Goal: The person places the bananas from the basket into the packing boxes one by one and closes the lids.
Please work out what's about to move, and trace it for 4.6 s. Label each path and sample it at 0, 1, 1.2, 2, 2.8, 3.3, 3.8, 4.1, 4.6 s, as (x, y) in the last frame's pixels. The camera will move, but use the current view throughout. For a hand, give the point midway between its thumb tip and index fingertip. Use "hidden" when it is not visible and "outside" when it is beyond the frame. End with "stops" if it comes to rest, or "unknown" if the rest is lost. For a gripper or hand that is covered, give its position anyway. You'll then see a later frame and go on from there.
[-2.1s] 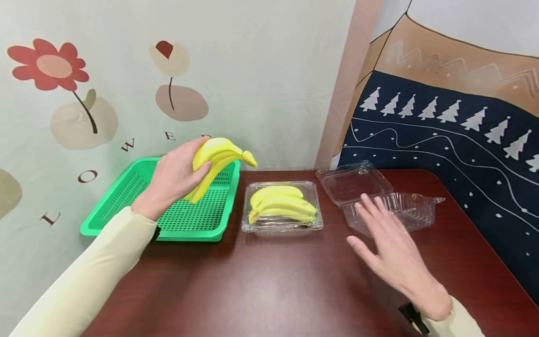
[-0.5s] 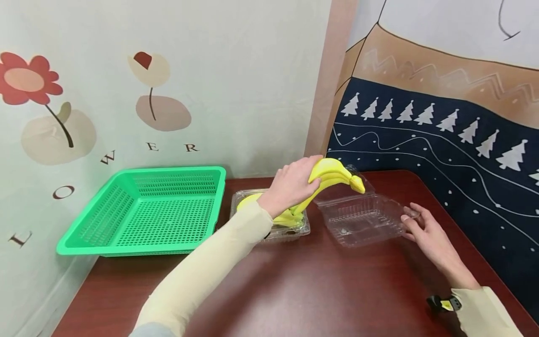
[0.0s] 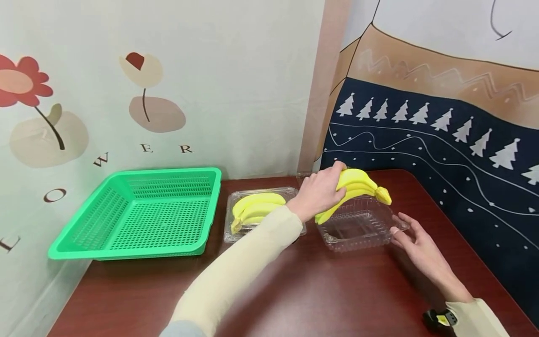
yellow banana bunch: (354, 185) (357, 219) stops
left hand: (338, 180) (345, 211) (346, 213) (343, 213) (340, 228) (338, 229) (341, 229) (339, 228) (302, 171)
right hand: (388, 221) (382, 227) (382, 226) (378, 197) (362, 184) (360, 182) (374, 179) (376, 175) (376, 174)

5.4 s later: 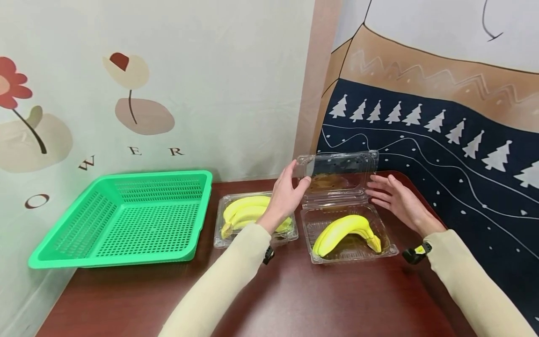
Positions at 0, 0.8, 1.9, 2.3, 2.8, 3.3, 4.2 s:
clear plastic clamshell box: (344, 210) (345, 211) (348, 218) (348, 222) (349, 227) (349, 229) (349, 231)
left hand: (294, 168) (298, 171) (308, 193) (313, 207) (314, 226) (315, 242) (307, 262)
right hand: (372, 177) (381, 167) (390, 185) (390, 191) (389, 200) (390, 208) (385, 222)

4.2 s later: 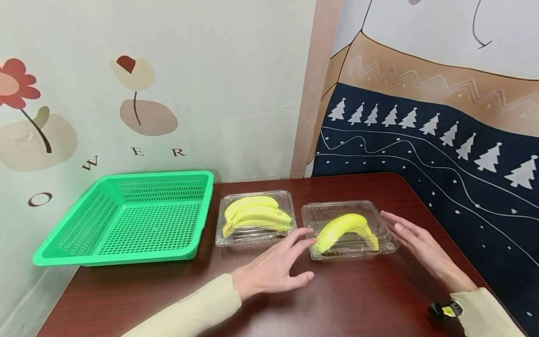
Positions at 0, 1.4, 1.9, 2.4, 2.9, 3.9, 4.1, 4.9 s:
right hand: (382, 220) (381, 236) (380, 238) (382, 243) (382, 239) stops

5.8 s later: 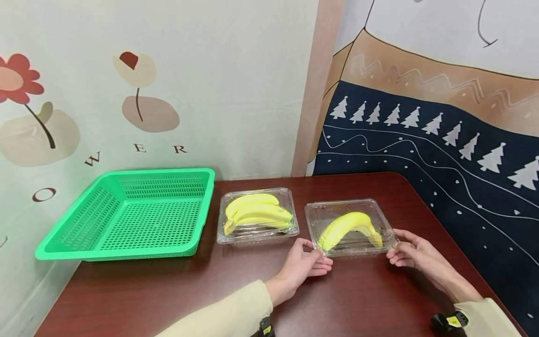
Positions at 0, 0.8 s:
right hand: (387, 238) (393, 224)

